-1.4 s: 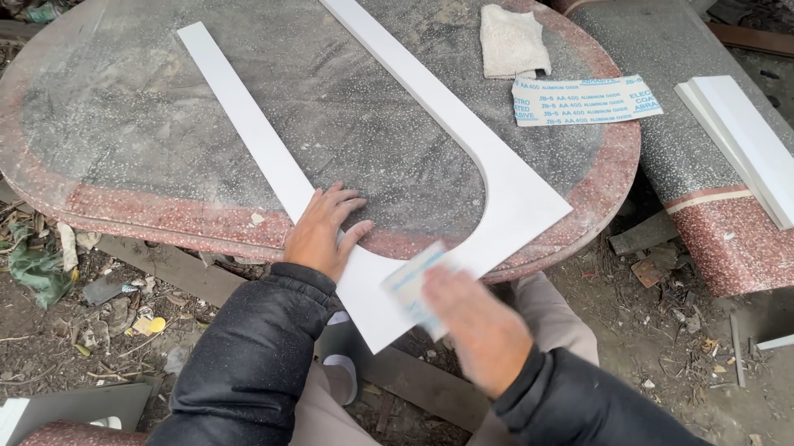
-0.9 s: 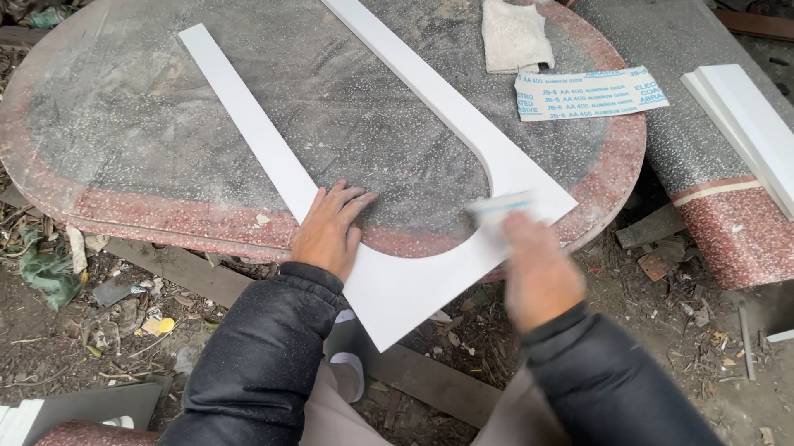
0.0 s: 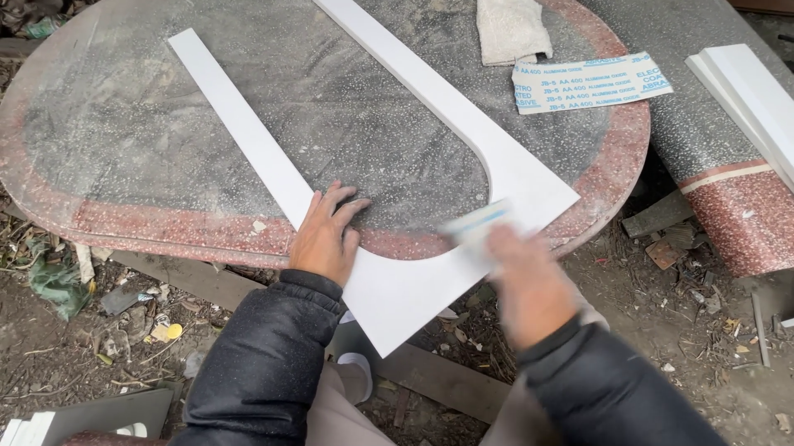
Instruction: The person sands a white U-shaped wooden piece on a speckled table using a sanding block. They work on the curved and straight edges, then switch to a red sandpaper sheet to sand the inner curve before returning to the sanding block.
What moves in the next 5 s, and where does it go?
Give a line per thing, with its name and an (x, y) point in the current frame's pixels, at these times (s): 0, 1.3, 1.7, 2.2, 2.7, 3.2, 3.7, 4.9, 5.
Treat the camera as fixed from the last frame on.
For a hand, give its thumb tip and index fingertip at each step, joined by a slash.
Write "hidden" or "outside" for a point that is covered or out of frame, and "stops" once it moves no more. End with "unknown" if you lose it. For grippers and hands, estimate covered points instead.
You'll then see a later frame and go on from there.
white U-shaped wooden piece: (442, 280) (455, 262) (457, 266) (450, 275) (452, 274) (453, 275) (456, 267) (449, 278) (461, 279)
small red sandpaper with blue-printed white back: (484, 233) (410, 281) (419, 297) (501, 227) (485, 218) (418, 313) (421, 295) (486, 251) (533, 199)
right hand: (519, 277)/(490, 247) (472, 290)/(445, 264) (475, 309)/(440, 282) (518, 272)/(506, 243) (495, 260)/(475, 232) (453, 326)/(429, 298) (487, 303)/(444, 272) (528, 268)/(495, 242) (549, 240)/(526, 212)

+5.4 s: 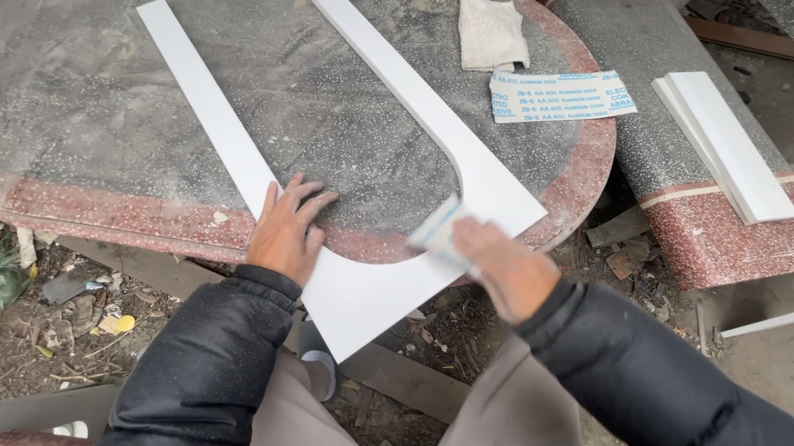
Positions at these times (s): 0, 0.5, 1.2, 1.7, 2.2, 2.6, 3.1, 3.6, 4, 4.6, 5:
white U-shaped wooden piece: (416, 281) (426, 280) (414, 275) (412, 264) (322, 307) (284, 351) (283, 239) (298, 236) (289, 242) (290, 254) (298, 244)
small red sandpaper with blue-printed white back: (447, 234) (516, 193) (460, 197) (550, 175) (438, 134) (362, 127) (495, 158) (536, 198) (389, 278) (405, 248) (353, 303)
left hand: (316, 228)/(339, 196) (315, 226)/(339, 195) (328, 219)/(333, 195) (441, 302)/(414, 242) (337, 350)/(331, 298) (259, 392)/(273, 334) (267, 271)/(291, 224) (282, 269)/(309, 222) (275, 264)/(308, 196) (316, 231)/(313, 187) (318, 229)/(312, 190)
right hand: (488, 261)/(470, 227) (523, 240)/(511, 208) (483, 245)/(473, 212) (562, 189)/(553, 204) (469, 136)/(427, 145) (386, 127)/(372, 147) (513, 179)/(498, 189) (551, 202)/(543, 231) (383, 318)/(361, 296) (411, 292)/(392, 264) (373, 332)/(346, 306)

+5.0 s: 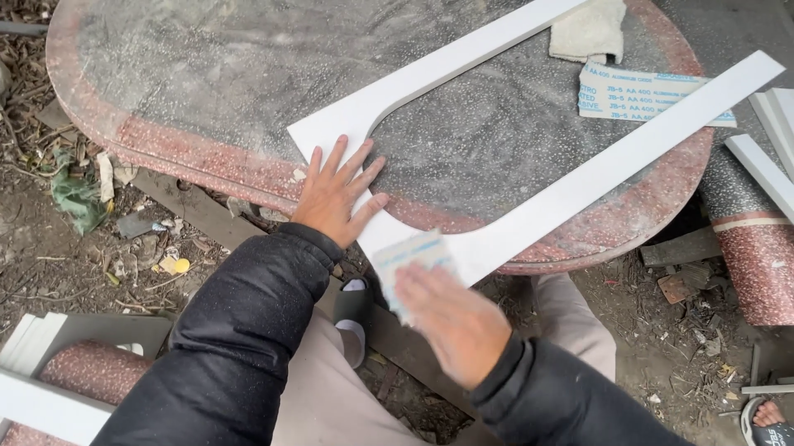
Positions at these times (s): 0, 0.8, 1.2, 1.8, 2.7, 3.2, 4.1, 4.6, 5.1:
small red sandpaper with blue-printed white back: (416, 273) (479, 243) (424, 255) (503, 203) (460, 228) (459, 241) (569, 198) (439, 264) (569, 184)
white U-shaped wooden piece: (50, 409) (50, 409) (50, 409) (65, 421) (77, 431) (14, 429) hidden hidden hidden
left hand: (388, 198)/(385, 161) (382, 199)/(382, 159) (383, 200)/(383, 160) (377, 195)/(377, 158) (213, 416)/outside (380, 195)/(364, 157) (410, 198)/(402, 163) (423, 199)/(408, 169) (426, 200)/(410, 173)
right hand: (431, 304)/(408, 274) (477, 293)/(454, 267) (433, 311)/(418, 282) (495, 256)/(477, 232) (458, 272)/(447, 241) (474, 286)/(453, 263) (550, 247)/(540, 217) (459, 296)/(447, 269) (552, 232)/(538, 221)

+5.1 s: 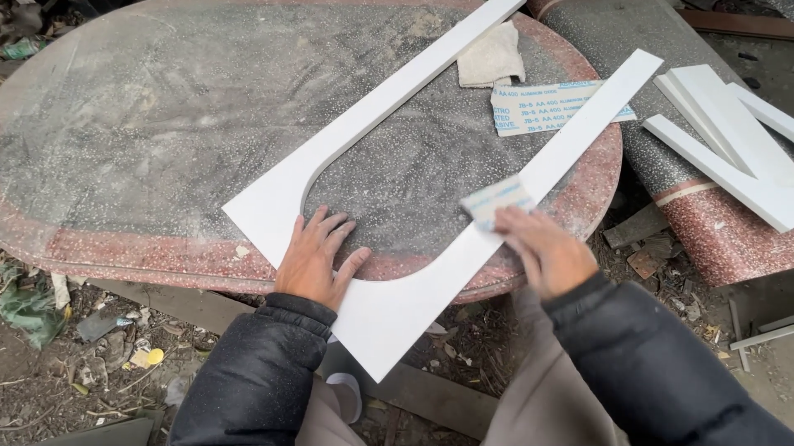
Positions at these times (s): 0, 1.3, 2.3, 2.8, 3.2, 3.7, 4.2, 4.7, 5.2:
small red sandpaper with blue-printed white back: (500, 204) (514, 204) (494, 210) (476, 216) (512, 168) (457, 216) (476, 199) (555, 112) (495, 176)
right hand: (495, 253)/(481, 245) (516, 248)/(511, 226) (500, 261)/(483, 240) (500, 250)/(480, 240) (515, 212)/(494, 193) (486, 237)/(467, 223) (510, 230)/(488, 220) (546, 162)/(535, 145) (524, 213)/(500, 189)

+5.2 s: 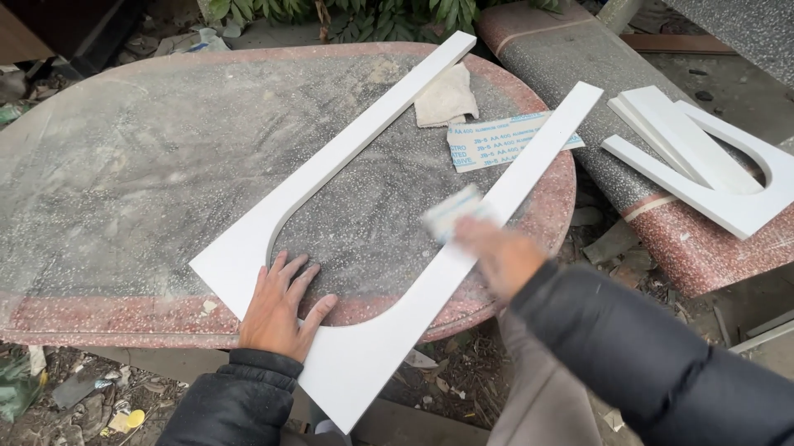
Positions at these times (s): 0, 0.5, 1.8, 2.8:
white U-shaped wooden piece: (274, 322) (276, 328) (273, 325) (209, 316)
small red sandpaper with blue-printed white back: (457, 217) (423, 278) (476, 211) (540, 112)
left hand: (334, 302)/(318, 269) (334, 302)/(317, 269) (334, 303)/(318, 268) (357, 318)/(322, 298)
right hand: (487, 250)/(463, 229) (462, 290)/(435, 274) (499, 243)/(479, 228) (582, 115)/(555, 116)

